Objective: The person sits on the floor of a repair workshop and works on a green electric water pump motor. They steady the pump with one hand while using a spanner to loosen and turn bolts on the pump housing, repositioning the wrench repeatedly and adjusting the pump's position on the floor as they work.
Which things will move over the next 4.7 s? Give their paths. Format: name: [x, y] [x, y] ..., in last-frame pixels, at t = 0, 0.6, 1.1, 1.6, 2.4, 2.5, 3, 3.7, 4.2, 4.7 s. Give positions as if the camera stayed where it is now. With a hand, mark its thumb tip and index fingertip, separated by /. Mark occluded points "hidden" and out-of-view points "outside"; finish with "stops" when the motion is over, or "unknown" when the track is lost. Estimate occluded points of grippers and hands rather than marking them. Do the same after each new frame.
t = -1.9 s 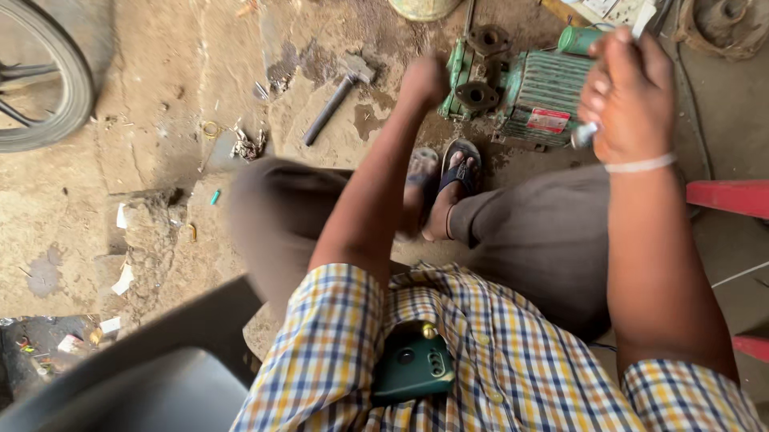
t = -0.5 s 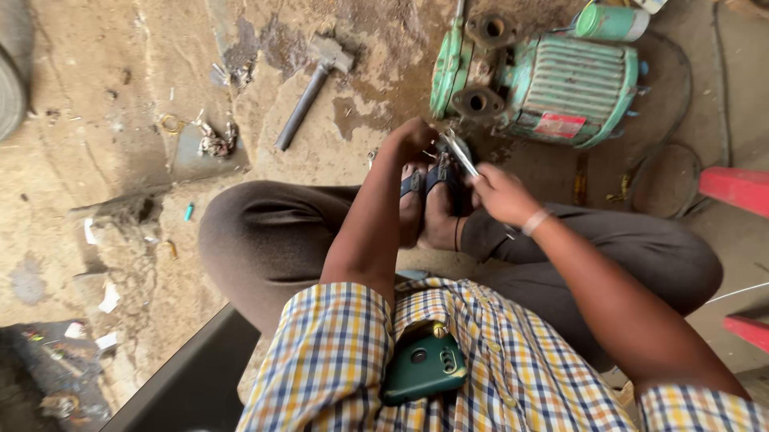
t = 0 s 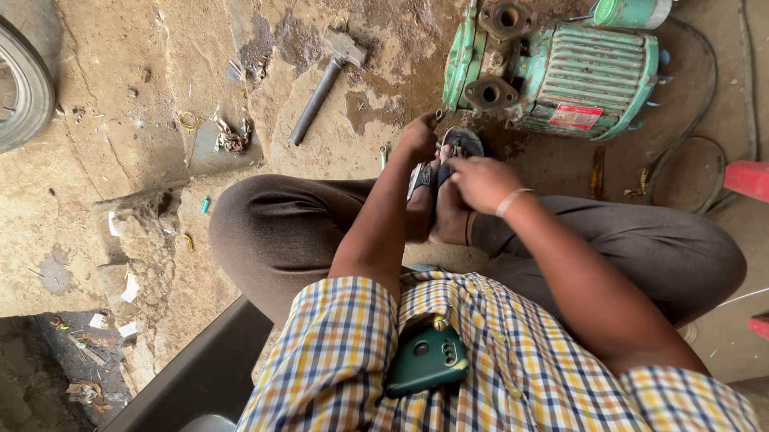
long steel ring spanner: [423, 158] [430, 151] [436, 148] [450, 21] [654, 127] [590, 135] [432, 162] [421, 135] [425, 130] [421, 136]
left hand: [440, 127]/[440, 113] [443, 109]/[447, 113] [450, 107]/[461, 116] [453, 106]/[457, 109] [452, 105]/[448, 114] [451, 105]/[448, 119] [449, 120]/[455, 123] [439, 104]/[441, 104] [441, 124]/[439, 123] [434, 126]/[437, 103]
right hand: [457, 177]/[454, 169] [445, 181]/[448, 173] [438, 179]/[455, 161] [437, 22]/outside [656, 110]/[647, 109] [590, 120]/[583, 122] [469, 160]/[465, 145] [481, 114]/[504, 72] stops

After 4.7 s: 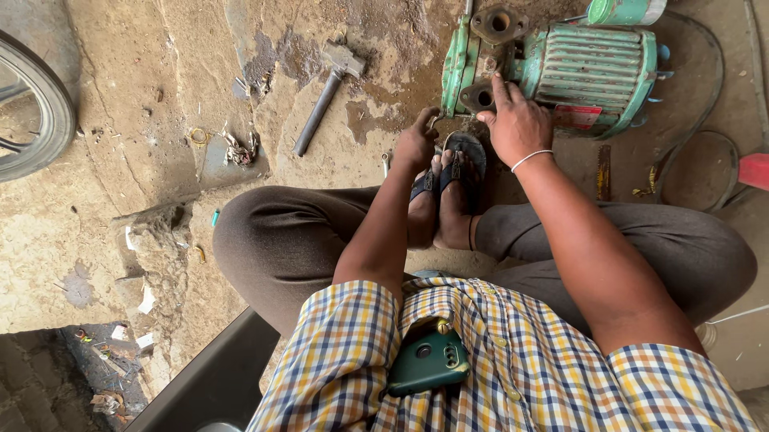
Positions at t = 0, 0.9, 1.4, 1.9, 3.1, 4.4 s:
long steel ring spanner: [423, 142] [419, 140] [428, 146] [423, 155] [434, 135] [465, 38]
left hand: [436, 132]/[438, 109] [430, 120]/[423, 112] [440, 138]/[430, 121] [430, 134]/[423, 133] [456, 130]/[458, 136] [459, 118]/[458, 113]
right hand: [480, 116]/[499, 74] [479, 115]/[499, 73] [480, 115]/[499, 73] [481, 115]/[500, 72] [476, 111]/[497, 88] outside

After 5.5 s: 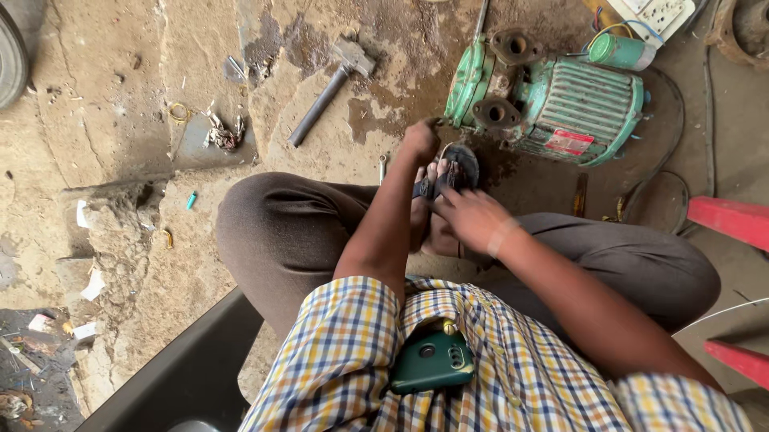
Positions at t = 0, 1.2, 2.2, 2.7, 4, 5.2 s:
long steel ring spanner: [430, 162] [423, 172] [409, 143] [415, 142] [423, 131] [451, 179]
left hand: [441, 126]/[444, 115] [446, 128]/[448, 126] [435, 122]/[434, 132] [431, 139]/[436, 116] [437, 110]/[438, 120] [442, 116]/[439, 124]
right hand: [452, 224]/[431, 204] [451, 227]/[442, 200] [445, 229]/[436, 204] [447, 230]/[438, 204] [448, 219]/[442, 199] [450, 186]/[448, 179]

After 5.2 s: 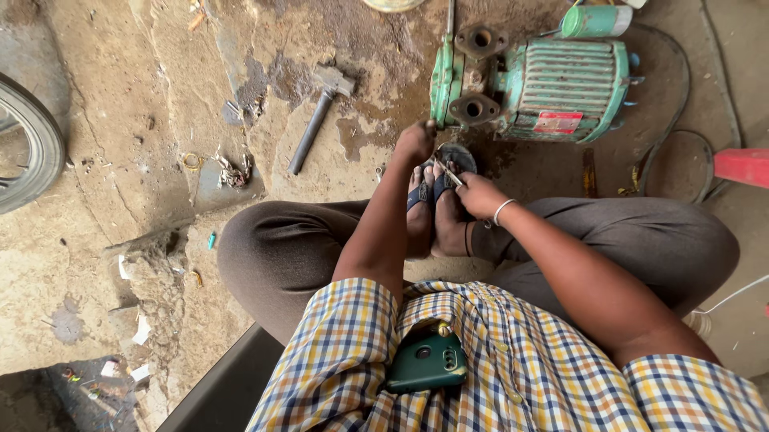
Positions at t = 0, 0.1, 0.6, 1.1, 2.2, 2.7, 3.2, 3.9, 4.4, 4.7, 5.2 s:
long steel ring spanner: [454, 178] [453, 175] [421, 178] [438, 156] [502, 114] [522, 110] stops
left hand: [434, 117]/[433, 126] [431, 124]/[434, 134] [424, 138]/[431, 117] [435, 129]/[441, 111] [440, 127]/[444, 107] [434, 116]/[434, 112] [441, 114]/[443, 126] [438, 115]/[433, 123] [437, 113]/[430, 114] [439, 113]/[434, 120] [438, 115]/[436, 124]
right hand: [454, 185]/[452, 178] [449, 183]/[450, 168] [403, 168]/[409, 146] [436, 146]/[441, 139] [501, 123]/[507, 98] [515, 102]/[511, 113] stops

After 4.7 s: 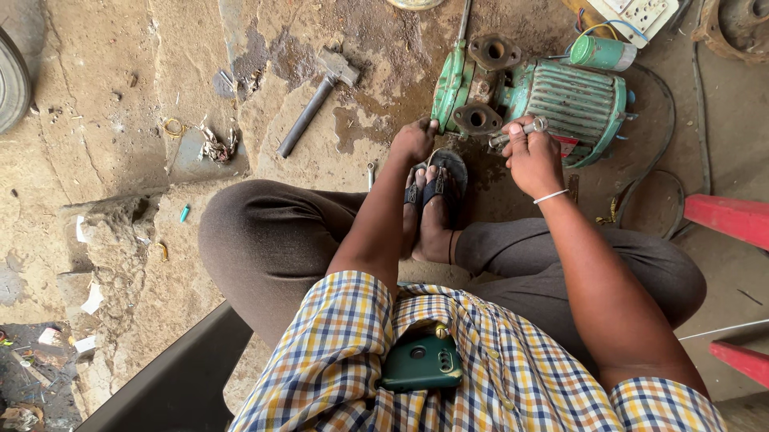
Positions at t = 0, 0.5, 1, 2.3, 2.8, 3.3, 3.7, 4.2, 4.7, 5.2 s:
long steel ring spanner: [518, 133] [519, 132] [511, 133] [514, 135] [514, 135] [516, 135] [517, 135] [517, 134] [473, 104] [407, 51]
small metal bolt: [431, 126] [431, 126] [430, 124] [428, 124] [430, 126] [430, 124] [427, 127] [413, 143] [412, 150] [410, 158]
left hand: [438, 118]/[431, 124] [436, 120]/[433, 129] [435, 120]/[431, 117] [439, 116]/[432, 123] [433, 115]/[436, 125] [434, 114]/[435, 128] [427, 113]/[429, 118] [397, 136]/[391, 150] [474, 86]/[485, 85] [411, 68]/[405, 47]
right hand: [514, 124]/[507, 134] [514, 125]/[507, 134] [507, 126]/[500, 135] [509, 127]/[503, 136] [511, 127]/[503, 137] [511, 127]/[504, 136] [512, 127]/[505, 136] [511, 126]/[506, 135] [465, 133]/[461, 119] [603, 69]/[600, 49]

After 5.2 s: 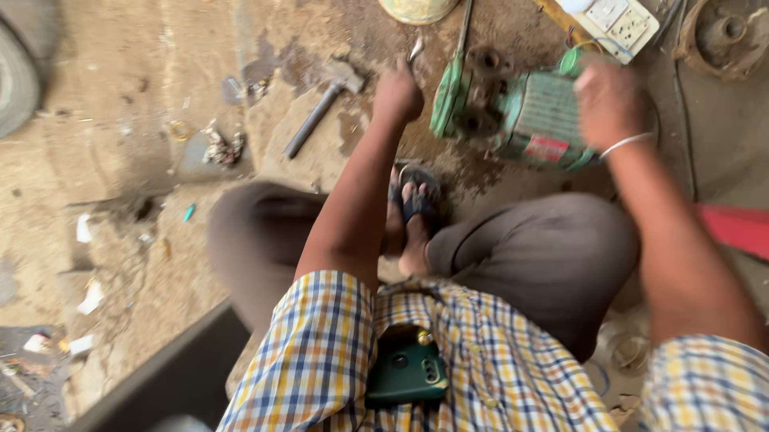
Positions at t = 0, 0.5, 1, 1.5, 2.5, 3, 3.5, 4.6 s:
long steel ring spanner: [408, 62] [425, 87] [231, 105] [165, 54] [422, 102] [426, 115] [445, 75] [391, 77]
left hand: [412, 78]/[407, 59] [413, 97]/[417, 92] [234, 113]/[235, 118] [170, 60]/[161, 62] [427, 110]/[433, 88] [431, 123]/[439, 91] [463, 73]/[473, 58] [421, 86]/[420, 81]
right hand: [591, 80]/[588, 63] [556, 120]/[562, 98] [548, 190]/[555, 175] [550, 205]/[555, 197] [566, 99]/[568, 83] [547, 115]/[552, 92] [541, 112]/[545, 95] [542, 117]/[549, 107]

